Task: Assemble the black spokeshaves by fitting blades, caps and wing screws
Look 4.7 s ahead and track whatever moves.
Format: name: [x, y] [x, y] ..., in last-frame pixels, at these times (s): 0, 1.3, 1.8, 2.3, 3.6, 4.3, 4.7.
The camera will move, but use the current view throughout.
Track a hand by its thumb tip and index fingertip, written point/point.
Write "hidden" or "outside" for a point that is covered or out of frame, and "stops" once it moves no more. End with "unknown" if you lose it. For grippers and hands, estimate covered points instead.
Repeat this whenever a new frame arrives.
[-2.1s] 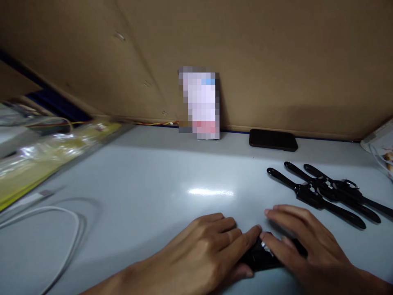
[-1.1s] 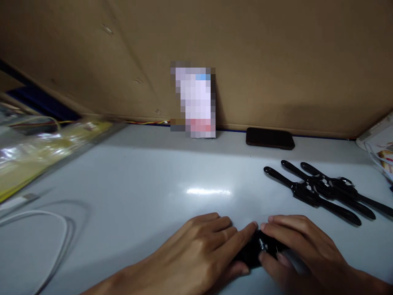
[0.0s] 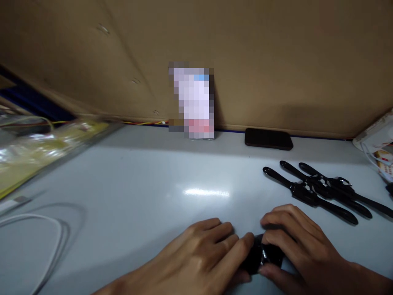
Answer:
slotted steel blade: hidden [261, 249] [258, 248] [261, 249] [260, 244] [266, 243] [269, 215]
small black cap: [268, 253] [252, 175] stops
silver wing screw: [264, 256] [264, 174] [264, 174] [264, 174] [279, 213] [278, 179] [278, 179]
left hand: [252, 266]/[251, 244] [247, 261]/[244, 254] [246, 275]/[254, 236] [253, 270]/[257, 238] [251, 260]/[253, 235] [255, 272]/[243, 255] [252, 266]/[250, 247]
right hand: [266, 249]/[261, 251] [292, 255]/[291, 285] unknown

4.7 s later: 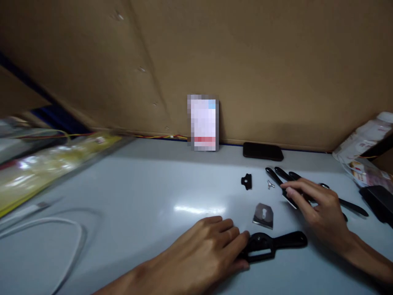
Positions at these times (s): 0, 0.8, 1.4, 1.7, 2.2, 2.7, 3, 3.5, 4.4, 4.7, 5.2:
black spokeshave body: [259, 247] [260, 248] [259, 248] [260, 248] [260, 247] [257, 240] [236, 202] [230, 185] [225, 187] stops
black spokeshave body: [292, 197] [292, 197] [292, 197] [292, 197] [292, 197] [292, 198] [292, 199] [299, 207] [277, 231] [267, 242] [264, 250]
slotted steel blade: [263, 216] [263, 216] [263, 216] [263, 216] [263, 216] [263, 216] [263, 216] [263, 216] [246, 195] [243, 196] [243, 196]
small black cap: [294, 196] [294, 196] [294, 196] [294, 196] [294, 196] [296, 199] [298, 201] [300, 205] [278, 227] [268, 236] [265, 245]
silver wing screw: [296, 193] [296, 193] [296, 193] [296, 193] [296, 193] [298, 196] [299, 198] [300, 201] [278, 223] [267, 232] [265, 238]
left hand: [251, 260]/[249, 245] [251, 261]/[250, 243] [253, 259]/[248, 245] [252, 260]/[251, 242] [252, 257]/[251, 242] [246, 247]/[247, 234] [227, 211]/[227, 201] [229, 208]/[238, 190] [250, 262]/[260, 210] [250, 257]/[258, 232] [247, 261]/[258, 231]
right hand: [289, 188]/[282, 191] [308, 173]/[302, 177] [299, 204]/[290, 187] [309, 186]/[301, 163] [319, 188]/[308, 165] [292, 189]/[297, 192] [295, 194]/[297, 196] [329, 219]/[303, 205] unknown

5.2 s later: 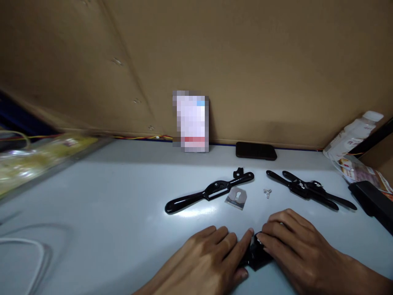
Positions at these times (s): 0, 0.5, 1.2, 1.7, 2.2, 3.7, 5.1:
black spokeshave body: [259, 252] [259, 246] [264, 248] [261, 249] [260, 250] [257, 250] [256, 241]
small black cap: [260, 247] [259, 241] [264, 242] [262, 244] [261, 244] [261, 242] [257, 185]
silver wing screw: [260, 242] [261, 242] [264, 241] [263, 240] [261, 240] [266, 242] [255, 202]
left hand: [242, 264]/[252, 232] [239, 268]/[248, 242] [241, 272]/[251, 241] [244, 264]/[252, 241] [244, 265]/[251, 242] [242, 266]/[250, 245] [238, 248]/[247, 232]
right hand: [273, 244]/[257, 244] [271, 243]/[256, 237] [283, 229]/[271, 237] [282, 236]/[264, 244] [281, 236]/[263, 245] [260, 248]/[261, 240] [274, 196]/[268, 190]

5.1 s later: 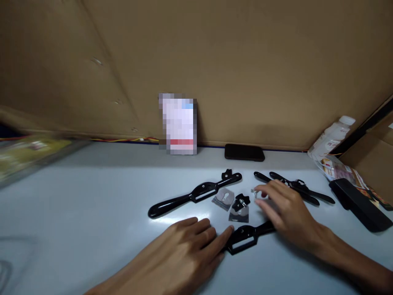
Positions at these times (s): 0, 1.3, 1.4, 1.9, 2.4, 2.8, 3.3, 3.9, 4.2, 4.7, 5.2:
black spokeshave body: [242, 238] [226, 205] stops
black spokeshave body: [284, 185] [283, 187] [283, 187] [263, 229] [242, 250] stops
left hand: [223, 246]/[233, 231] [207, 214]/[216, 204] [205, 213]/[215, 205] [203, 210]/[221, 194] [237, 263]/[238, 237] [228, 267]/[234, 248] [228, 264]/[237, 239] [229, 262]/[237, 240] [229, 262]/[237, 240] [229, 261]/[237, 241] [228, 260]/[239, 237]
right hand: [260, 195]/[254, 189] [286, 180]/[282, 183] [287, 180]/[282, 184] [262, 213]/[264, 227] [252, 245]/[244, 247] [251, 247]/[238, 248] [262, 237]/[244, 245] [259, 239]/[248, 252] [260, 239]/[246, 248] [258, 239]/[245, 246] [263, 233]/[243, 230]

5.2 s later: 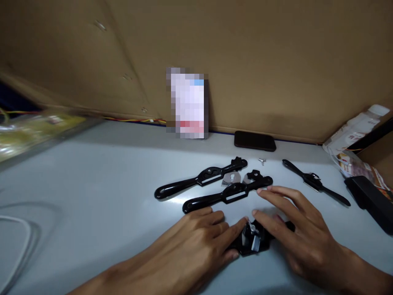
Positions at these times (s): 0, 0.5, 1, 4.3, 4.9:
black spokeshave body: [252, 241] [249, 243] [253, 243] [241, 202] [241, 202]
black spokeshave body: [312, 181] [312, 181] [312, 181] [255, 251] [251, 247]
slotted steel blade: hidden [247, 236] [260, 199] hidden hidden
small black cap: [254, 234] [257, 235] [278, 189] stops
silver wing screw: [252, 228] [258, 236] [289, 187] stops
silver wing screw: [315, 177] [315, 177] [315, 177] [257, 242] [255, 237]
left hand: [237, 245]/[248, 225] [236, 247]/[236, 240] [239, 245]/[235, 245] [243, 257]/[246, 236] [240, 253]/[247, 228]
right hand: [275, 225]/[254, 220] [254, 240]/[247, 232] [312, 158]/[306, 157] [251, 249]/[257, 256] [251, 254]/[256, 252]

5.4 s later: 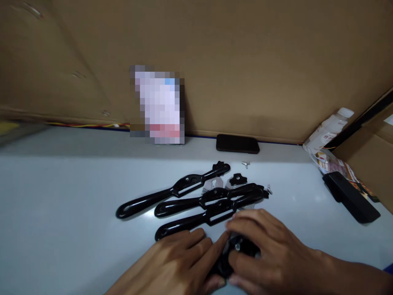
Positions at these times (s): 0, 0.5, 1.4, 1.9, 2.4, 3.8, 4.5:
left hand: [222, 268]/[231, 239] [222, 268]/[230, 239] [220, 266]/[231, 233] [223, 265]/[231, 234] [221, 263]/[231, 232] [221, 257]/[231, 233] [224, 264]/[232, 235]
right hand: [233, 262]/[237, 257] [236, 255]/[235, 249] [235, 254]/[241, 248] [237, 253]/[239, 246] [237, 255]/[241, 253] [241, 249]/[241, 248] [233, 257]/[233, 239]

